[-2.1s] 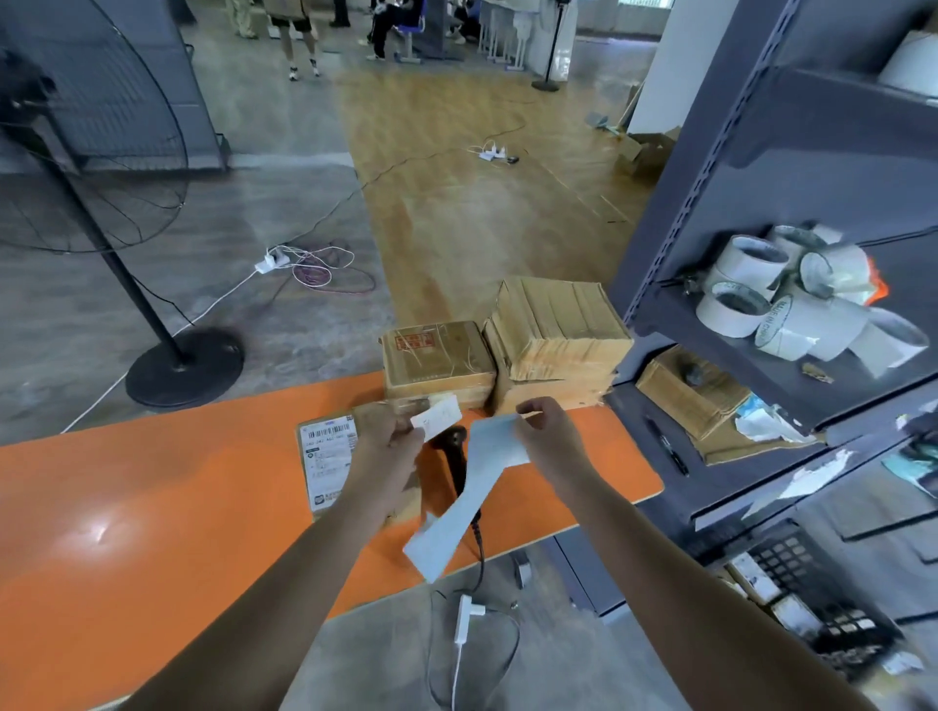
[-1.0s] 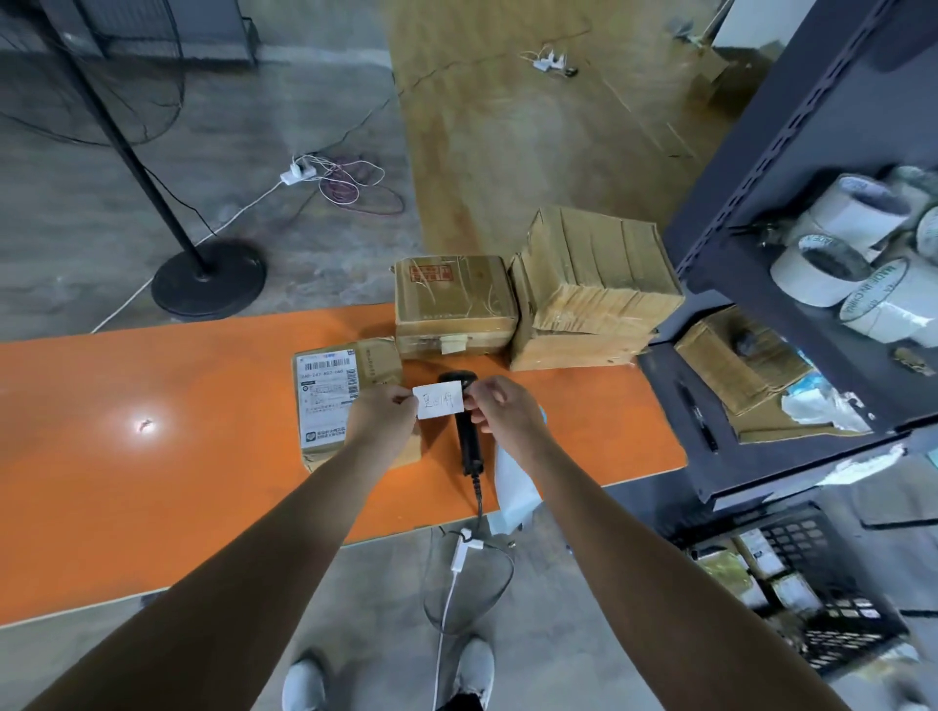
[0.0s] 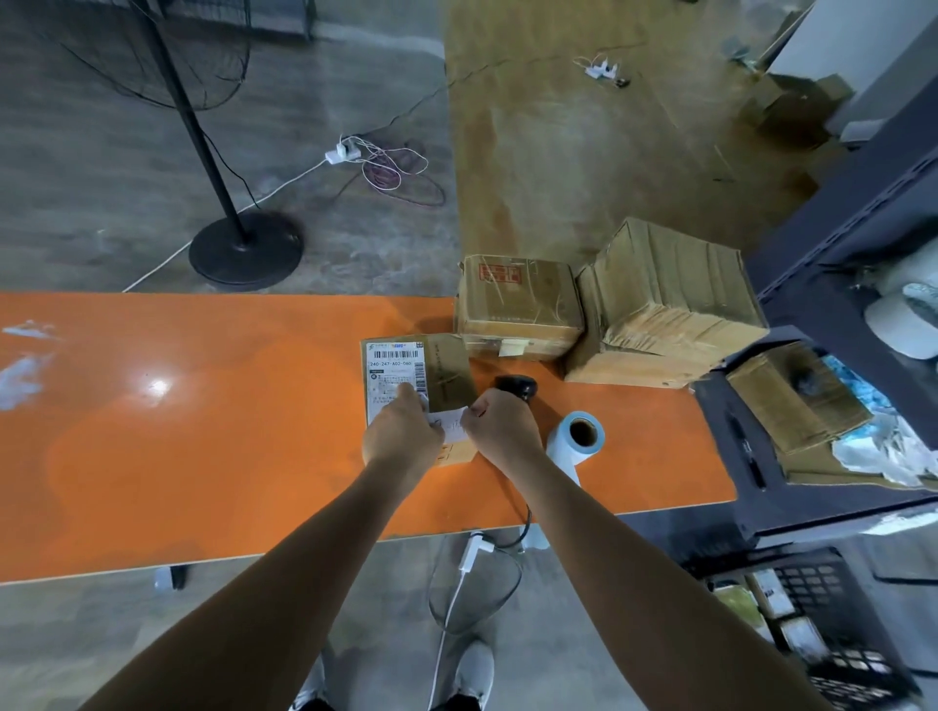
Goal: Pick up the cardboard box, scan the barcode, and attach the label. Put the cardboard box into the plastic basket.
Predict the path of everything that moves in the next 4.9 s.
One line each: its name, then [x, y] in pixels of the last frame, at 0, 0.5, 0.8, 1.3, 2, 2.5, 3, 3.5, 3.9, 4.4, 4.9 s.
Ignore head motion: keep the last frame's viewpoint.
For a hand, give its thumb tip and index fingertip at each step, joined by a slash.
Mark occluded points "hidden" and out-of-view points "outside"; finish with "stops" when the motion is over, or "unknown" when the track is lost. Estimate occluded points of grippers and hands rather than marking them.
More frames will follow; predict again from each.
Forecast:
small cardboard box with shipping label: [419, 390] [419, 390] [418, 392] [437, 402] outside outside outside outside outside outside outside
small white sticker label: [450, 425] [452, 426] [445, 426] [473, 436] outside outside outside outside outside outside outside
left hand: [427, 416]/[417, 405] [435, 402]/[407, 402] [430, 405]/[374, 389] [416, 402]/[379, 411] outside/[699, 660] outside outside outside outside outside outside
right hand: [468, 406]/[471, 420] [452, 407]/[476, 426] [456, 402]/[469, 419] [489, 379]/[494, 390] outside outside outside outside outside outside outside

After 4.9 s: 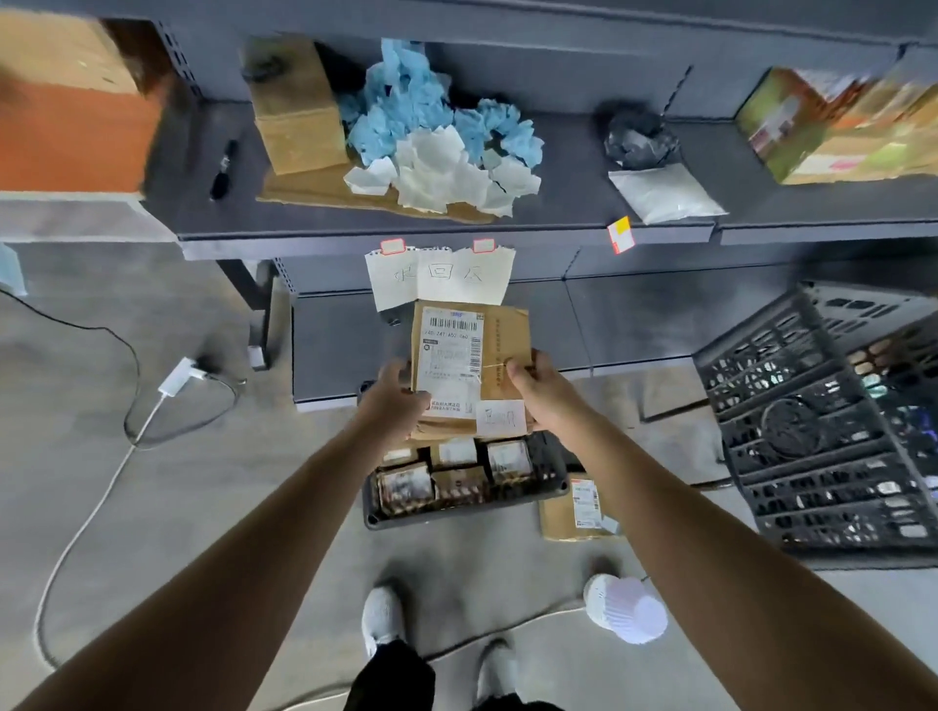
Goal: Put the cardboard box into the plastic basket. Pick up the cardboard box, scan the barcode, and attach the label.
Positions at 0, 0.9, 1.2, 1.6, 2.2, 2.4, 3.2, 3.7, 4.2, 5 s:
small cardboard box with shipping label: [469, 369] [485, 425] [477, 427] [479, 422] [481, 422] [481, 422] [481, 422] hidden hidden hidden
small white sticker label: [500, 418] [501, 437] [491, 437] [493, 434] [495, 436] [495, 436] [495, 436] hidden hidden hidden
left hand: [425, 396]/[411, 367] [481, 451]/[472, 424] [467, 457]/[460, 425] [476, 454]/[459, 421] [473, 464]/[451, 419] [480, 469]/[452, 418] [468, 700]/[319, 557] unknown
right hand: [512, 358]/[514, 360] [507, 415]/[507, 407] [495, 426]/[497, 412] [490, 445]/[499, 416] [493, 446]/[514, 415] [512, 437]/[527, 411] [550, 564]/[560, 434] outside unknown

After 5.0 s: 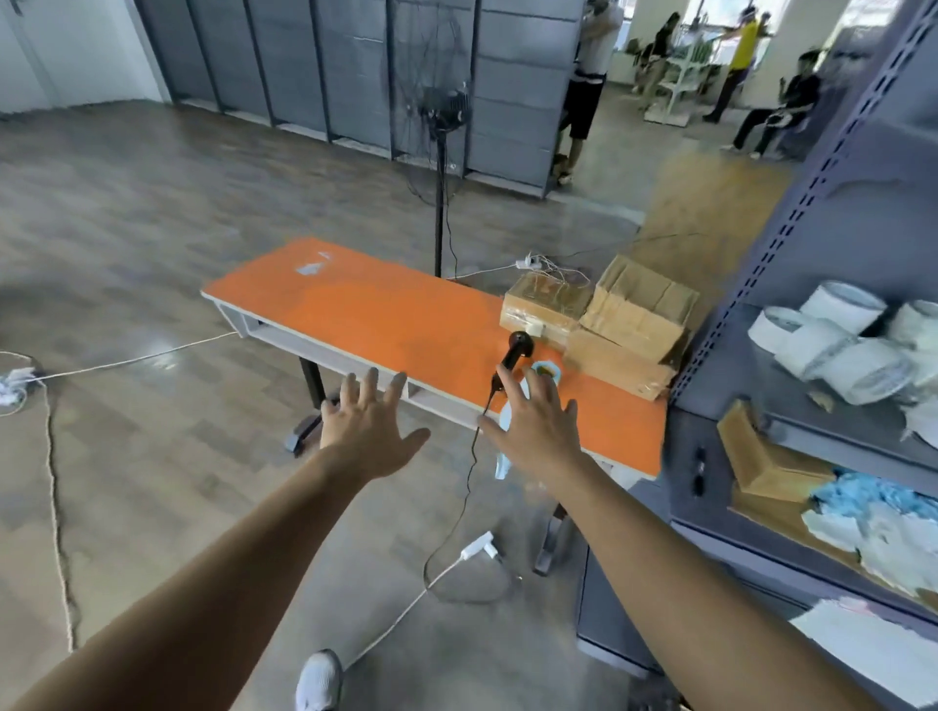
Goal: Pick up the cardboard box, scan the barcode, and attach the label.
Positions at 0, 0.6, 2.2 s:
left hand: [429, 425]/[399, 364] [472, 300]/[468, 263] [521, 291]/[533, 281]
right hand: [480, 413]/[501, 366] [505, 309]/[534, 286] [553, 287]/[578, 287]

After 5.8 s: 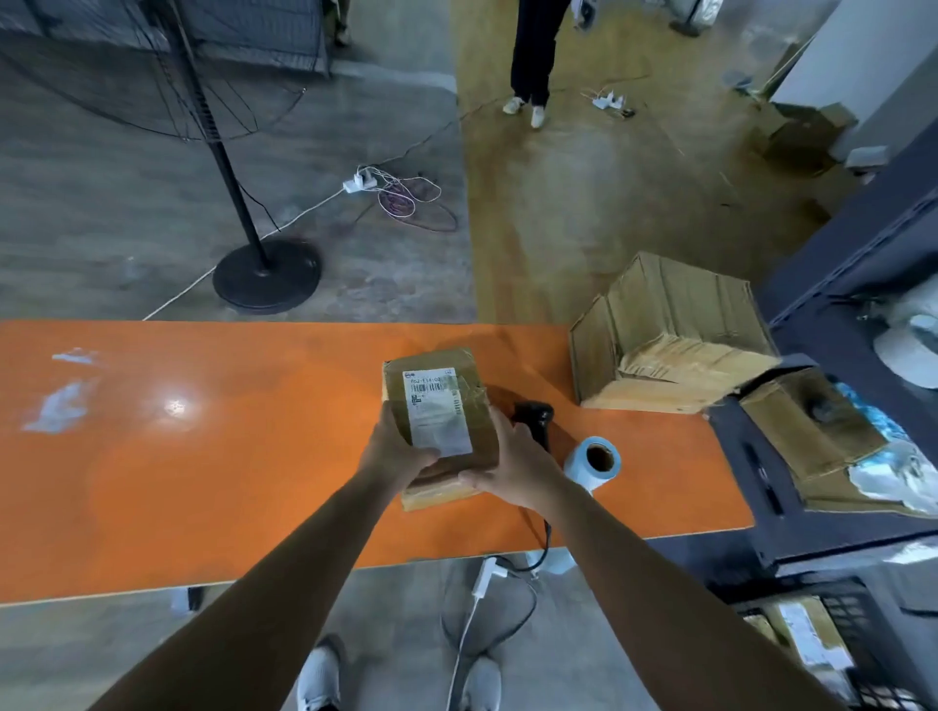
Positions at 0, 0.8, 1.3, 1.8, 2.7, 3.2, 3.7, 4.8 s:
label roll with blue backing strip: [594, 462] [594, 462] [594, 462] [594, 462] [594, 462] [594, 462] [578, 471] [486, 373]
taped cardboard box with red stamp: [437, 425] [454, 418] [463, 414] [456, 416] [462, 423] stops
black barcode scanner: [535, 425] [541, 429] [519, 369] [495, 367] [540, 441] [533, 457] stops
left hand: [426, 456]/[400, 413] [456, 456]/[408, 413] [440, 449]/[414, 405] [458, 458]/[412, 398] [512, 447]/[475, 378] [557, 439]/[521, 379] [566, 441]/[551, 404] [477, 401]/[471, 342]
right hand: [459, 475]/[490, 403] [529, 440]/[537, 437] [495, 361]/[505, 382] [482, 361]/[490, 378] [528, 443]/[537, 452] [558, 438]/[564, 428] [583, 456]/[588, 422] [511, 376]/[510, 340]

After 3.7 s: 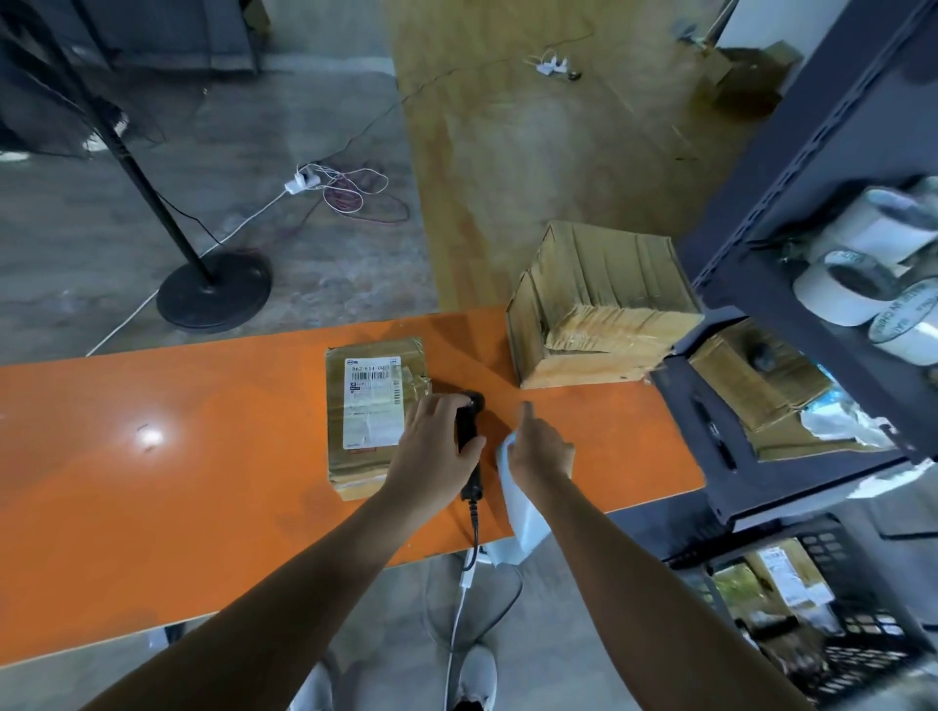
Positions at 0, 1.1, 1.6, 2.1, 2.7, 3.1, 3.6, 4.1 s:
label roll with blue backing strip: [517, 457] [384, 373] [381, 377] [377, 387] [417, 392] [521, 421] [517, 449] hidden
small white sticker label: hidden [377, 374] [373, 379] [376, 384] [408, 406] [456, 411] [473, 424] [438, 417]
left hand: [480, 433]/[464, 395] [367, 407]/[351, 344] [361, 404]/[355, 343] [365, 403]/[361, 367] [389, 423]/[389, 406] [432, 415]/[439, 414] [450, 424]/[456, 421] [415, 416]/[420, 411]
right hand: [519, 441]/[522, 405] [397, 375]/[396, 336] [399, 367]/[397, 361] [404, 377]/[400, 385] [437, 385]/[443, 379] [536, 405]/[537, 396] [510, 436]/[521, 429] [467, 405]/[467, 416]

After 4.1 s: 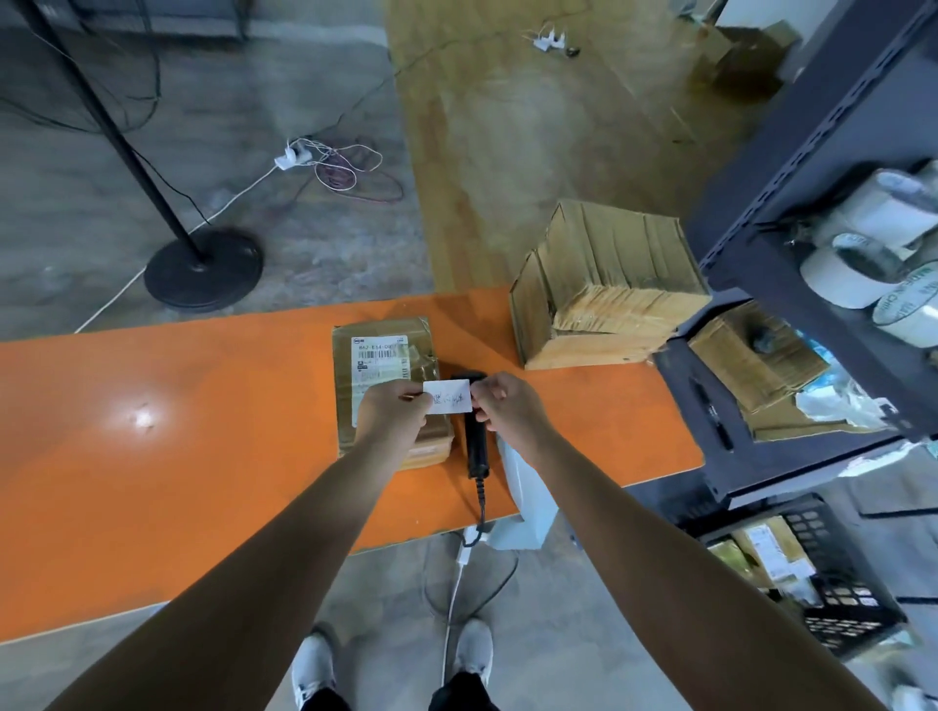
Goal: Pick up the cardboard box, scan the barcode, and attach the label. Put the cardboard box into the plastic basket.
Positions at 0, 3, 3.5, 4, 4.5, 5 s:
taped cardboard box with red stamp: [387, 384] [493, 401] outside outside hidden outside
small white sticker label: [447, 396] [490, 425] outside outside hidden outside
right hand: [475, 384]/[474, 395] [544, 399]/[557, 399] outside outside unknown

